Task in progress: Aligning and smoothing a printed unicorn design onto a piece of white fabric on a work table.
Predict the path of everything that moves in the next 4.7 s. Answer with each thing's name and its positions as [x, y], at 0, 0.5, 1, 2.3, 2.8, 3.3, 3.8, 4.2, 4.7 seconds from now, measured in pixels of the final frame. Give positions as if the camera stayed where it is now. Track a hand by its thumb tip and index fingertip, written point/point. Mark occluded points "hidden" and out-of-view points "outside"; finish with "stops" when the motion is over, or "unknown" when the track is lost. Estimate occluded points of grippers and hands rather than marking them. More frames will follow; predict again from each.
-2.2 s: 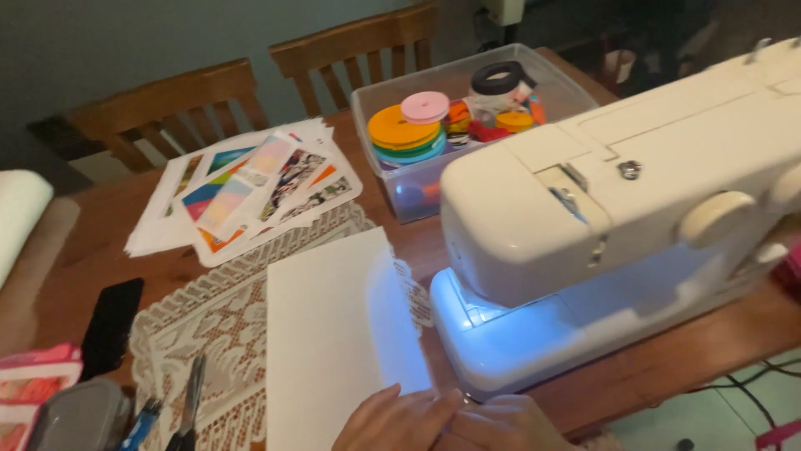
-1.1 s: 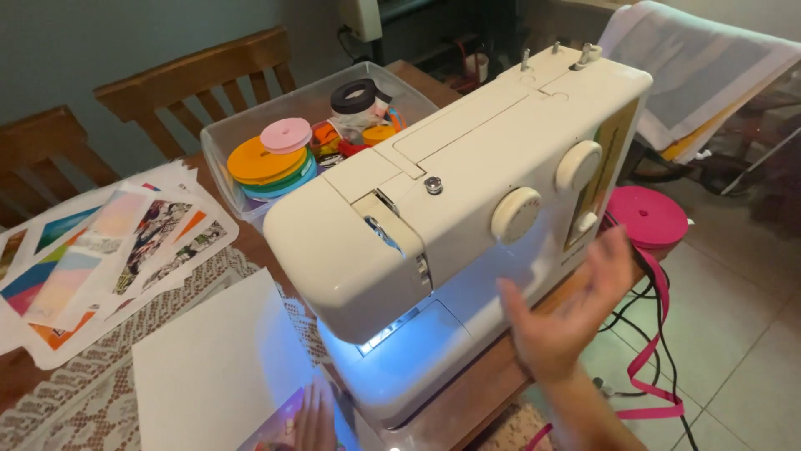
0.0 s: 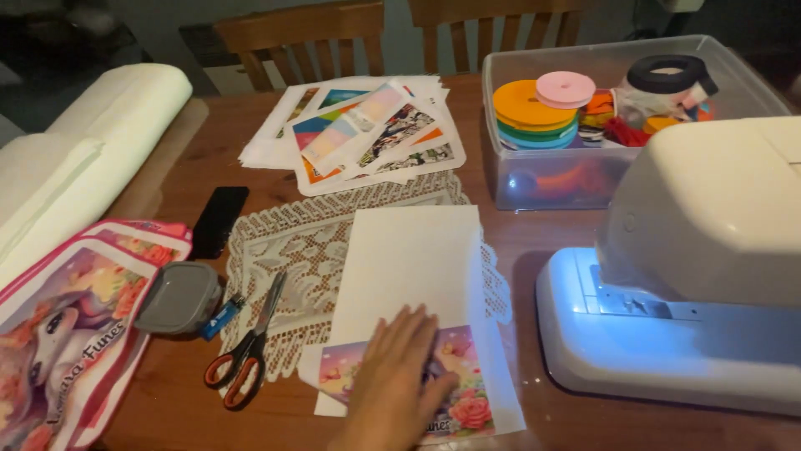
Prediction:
small unicorn print fabric panel: [407, 382] [412, 392] [419, 392] [421, 441] [407, 438] [408, 448] [405, 450] [403, 448] outside
left hand: [463, 383]/[443, 315] [402, 373]/[375, 328] [370, 380]/[357, 357] [366, 401]/[364, 391] [374, 425]/[378, 408] [388, 433]/[378, 405] [388, 434]/[379, 414] [381, 426]/[375, 415] outside

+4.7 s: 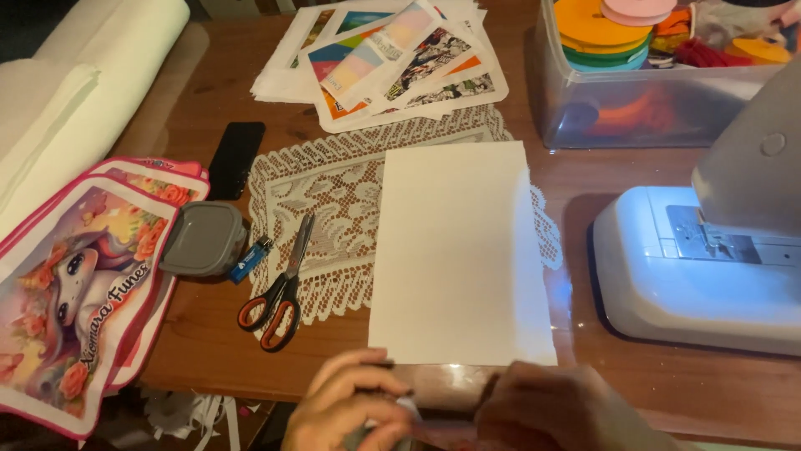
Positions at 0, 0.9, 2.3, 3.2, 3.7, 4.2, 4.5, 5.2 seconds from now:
small unicorn print fabric panel: [444, 433] [464, 355] [459, 314] [457, 309] stops
left hand: [407, 421]/[408, 414] [381, 295]/[385, 299] [384, 263]/[380, 268] stops
right hand: [480, 424]/[494, 435] [439, 300]/[439, 303] [436, 265]/[441, 269] [435, 256]/[441, 261] stops

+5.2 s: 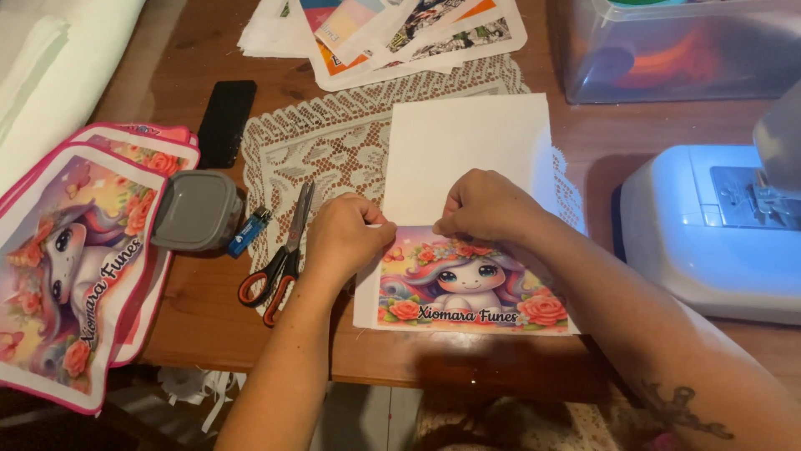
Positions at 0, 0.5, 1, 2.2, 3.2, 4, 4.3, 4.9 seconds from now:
small unicorn print fabric panel: [468, 279] [468, 280] [469, 279] [467, 280] [469, 281] [461, 282] [446, 285] [435, 284]
left hand: [390, 231]/[383, 236] [390, 231]/[383, 237] [393, 231]/[383, 236] [382, 227]/[385, 238] [403, 258]/[402, 233] [472, 286]/[427, 225] [458, 290]/[421, 241] [444, 281]/[423, 232]
right hand: [446, 227]/[448, 231] [445, 225]/[450, 228] [443, 227]/[448, 228] [442, 224]/[451, 225] [444, 222]/[453, 223] [380, 155]/[383, 153] [299, 129]/[300, 133] [303, 131]/[312, 123]

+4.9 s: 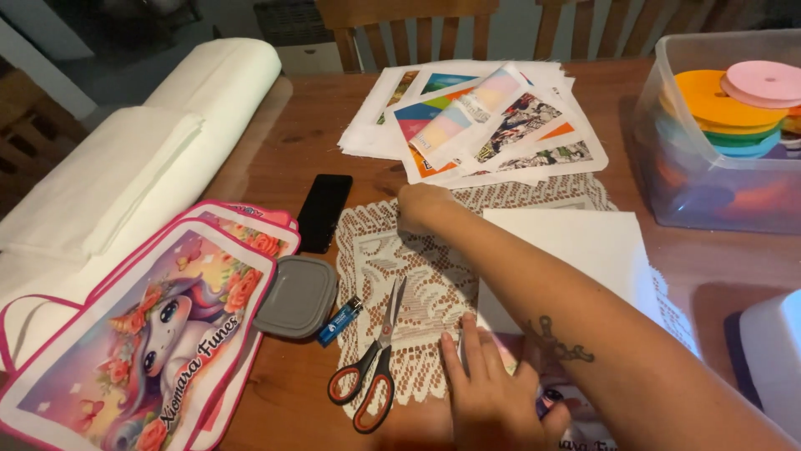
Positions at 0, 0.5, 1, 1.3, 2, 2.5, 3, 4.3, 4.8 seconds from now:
small unicorn print fabric panel: [551, 401] [574, 399] [568, 398] [569, 398] [565, 395] [564, 398] stops
left hand: [563, 400]/[532, 340] [582, 409]/[536, 345] [583, 408]/[543, 337] [583, 407]/[546, 340] [591, 408]/[546, 342] [587, 409]/[544, 344] [588, 411]/[540, 351] [563, 396]/[514, 338] [551, 388]/[511, 337]
right hand: [404, 225]/[410, 217] [482, 261]/[467, 255] [532, 318]/[531, 325] [534, 328]/[534, 335] [535, 335]/[536, 341] [534, 337]/[538, 345] [532, 339]/[537, 348] [528, 335]/[533, 345] [518, 337]/[528, 345]

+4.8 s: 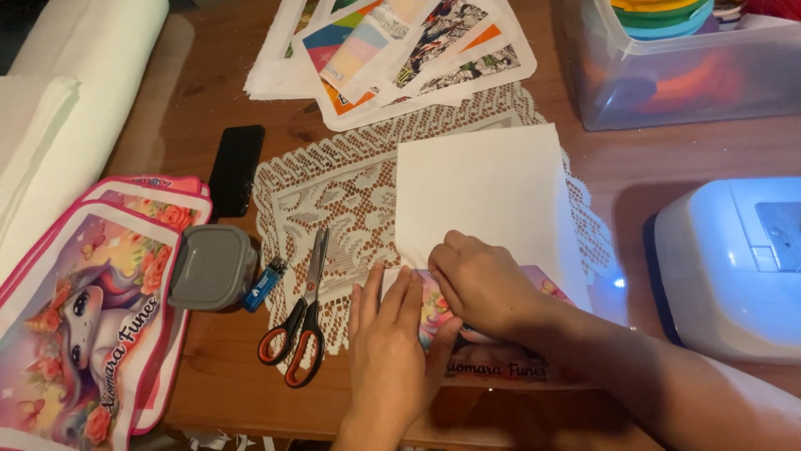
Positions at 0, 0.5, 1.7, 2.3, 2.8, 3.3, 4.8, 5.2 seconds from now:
small unicorn print fabric panel: [473, 330] [472, 329] [469, 327] [485, 325] [463, 334] stops
white rectangular fabric piece: [482, 223] [481, 223] [475, 224] [479, 220] [485, 237] stops
left hand: [456, 320]/[418, 276] [459, 320]/[420, 279] [464, 328]/[417, 277] [435, 326]/[409, 281] [415, 320]/[404, 266] [408, 315]/[403, 258] [483, 294]/[499, 272] [482, 295]/[491, 284]
right hand: [435, 272]/[447, 278] [437, 280]/[443, 278] [435, 267]/[431, 267] [474, 270]/[467, 260] [511, 299]/[522, 281] [525, 317]/[530, 291] [542, 322]/[542, 305] [543, 322]/[544, 304]

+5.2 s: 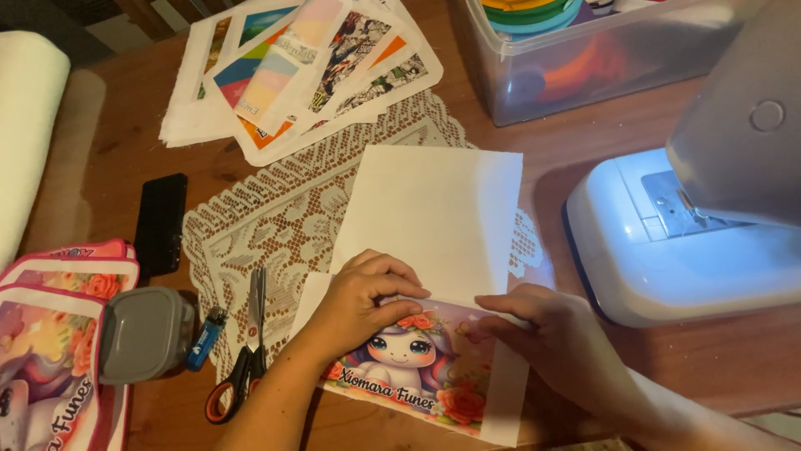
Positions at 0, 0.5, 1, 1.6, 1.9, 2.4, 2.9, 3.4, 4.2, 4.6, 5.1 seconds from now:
left hand: [421, 309]/[427, 296] [420, 303]/[418, 302] [411, 296]/[394, 300] [368, 289]/[369, 287] [353, 310]/[370, 282] [415, 353]/[397, 290] [423, 363]/[408, 292] [460, 371]/[438, 300] [491, 398]/[470, 312] stops
right hand: [481, 325]/[483, 305] [477, 323]/[483, 331] [478, 322]/[520, 335] [493, 298]/[519, 327] [497, 311]/[520, 330] [500, 312]/[531, 315] [500, 311]/[531, 313] [493, 312]/[534, 322] [510, 324]/[535, 324] [489, 315]/[500, 320] [497, 313]/[510, 323]

